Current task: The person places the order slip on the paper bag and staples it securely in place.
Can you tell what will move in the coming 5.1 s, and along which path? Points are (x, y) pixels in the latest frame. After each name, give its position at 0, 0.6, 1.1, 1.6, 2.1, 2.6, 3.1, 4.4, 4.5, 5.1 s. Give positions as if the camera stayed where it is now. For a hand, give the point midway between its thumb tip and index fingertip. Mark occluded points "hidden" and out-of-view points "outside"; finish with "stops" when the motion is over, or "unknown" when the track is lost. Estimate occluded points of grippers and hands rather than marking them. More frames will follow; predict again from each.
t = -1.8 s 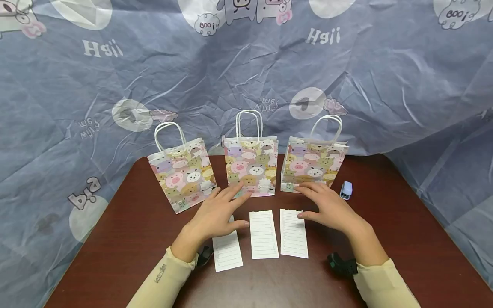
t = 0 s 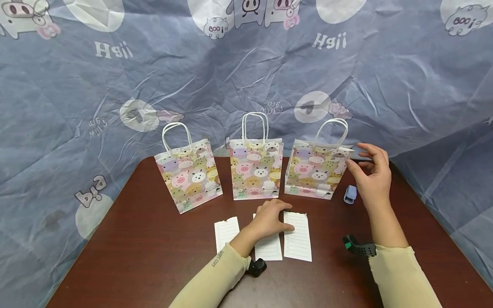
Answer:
animal-print paper gift bag: (317, 169) (317, 169) (317, 170) (317, 170) (316, 170) (317, 170) (321, 174) (322, 181) stops
white lined order slip: (297, 236) (297, 236) (297, 236) (296, 236) (296, 236) (294, 235) (305, 225) (308, 207) (308, 206) (325, 189)
left hand: (299, 218) (295, 221) (295, 221) (295, 221) (295, 221) (294, 220) (303, 210) (304, 204) (305, 202) (320, 183)
right hand: (358, 153) (348, 149) (347, 150) (347, 151) (347, 151) (348, 152) (356, 154) (351, 165) stops

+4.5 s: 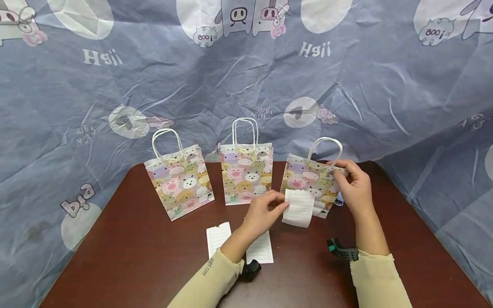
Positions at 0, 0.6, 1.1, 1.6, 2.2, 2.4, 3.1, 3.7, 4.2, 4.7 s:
animal-print paper gift bag: (311, 184) (311, 187) (311, 187) (311, 188) (310, 189) (309, 189) (307, 192) stops
white lined order slip: (298, 208) (314, 190) stops
left hand: (295, 204) (309, 185) (308, 181) (308, 178) (312, 176) stops
right hand: (338, 166) (336, 167) (333, 170) (333, 171) (332, 175) (333, 174) (330, 171) (329, 170) (329, 170) (346, 159)

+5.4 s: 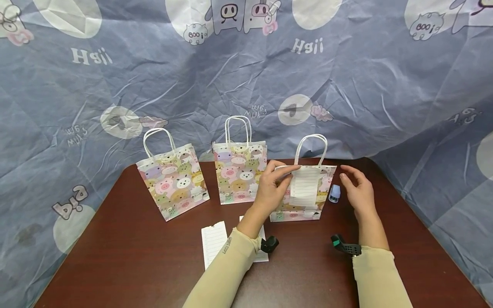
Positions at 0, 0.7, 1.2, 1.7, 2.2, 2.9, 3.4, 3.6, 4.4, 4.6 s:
small light-blue stapler: (334, 193) (334, 192) (333, 193) (334, 191) (336, 183) (346, 157) (349, 149) (333, 153) (311, 160) (308, 161)
right hand: (348, 169) (342, 186) (340, 188) (342, 186) (343, 179) (363, 156) (365, 149) (351, 152) (323, 163) (321, 164)

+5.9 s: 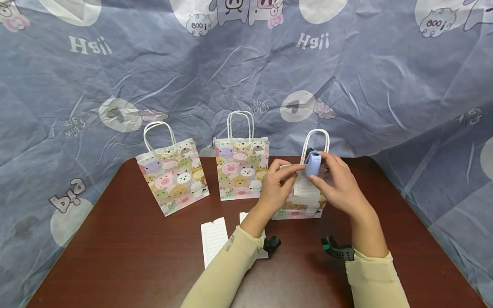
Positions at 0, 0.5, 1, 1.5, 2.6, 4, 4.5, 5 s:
small light-blue stapler: (313, 162) (314, 161) (313, 160) (312, 160) (312, 160) (344, 155) (368, 150) (352, 162)
right hand: (318, 166) (316, 167) (314, 166) (315, 165) (315, 167) (344, 153) (371, 148) (361, 157)

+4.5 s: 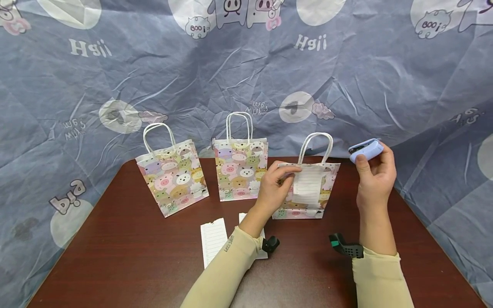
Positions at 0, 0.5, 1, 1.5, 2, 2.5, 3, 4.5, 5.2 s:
animal-print paper gift bag: (303, 189) (302, 189) (303, 189) (303, 189) (304, 188) (303, 187) (305, 179) (307, 171) (306, 170)
white lined order slip: (307, 184) (307, 184) (307, 184) (307, 184) (307, 183) (308, 181) (310, 172) (311, 163) (310, 163)
small light-blue stapler: (365, 150) (350, 162) (340, 176) (335, 187) (332, 194) stops
left hand: (303, 172) (302, 172) (302, 172) (302, 174) (302, 174) (303, 172) (304, 168) (301, 157) (272, 181)
right hand: (369, 148) (359, 157) (347, 173) (341, 182) (339, 187) (340, 187) (337, 185) (337, 185) (346, 177)

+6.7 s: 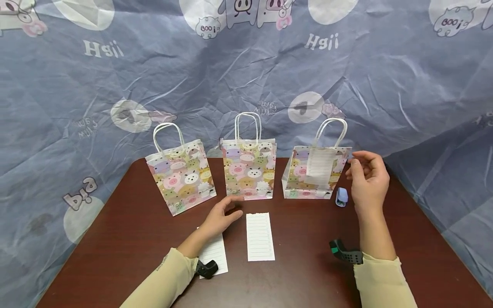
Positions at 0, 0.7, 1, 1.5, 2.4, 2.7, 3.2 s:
white lined order slip: (260, 236) (260, 236) (260, 236) (259, 235) (254, 229) (254, 224) (249, 209)
left hand: (249, 206) (253, 215) (255, 218) (256, 222) (248, 223) (248, 219) (243, 206)
right hand: (360, 156) (288, 142) (278, 139) (275, 139) (271, 143) stops

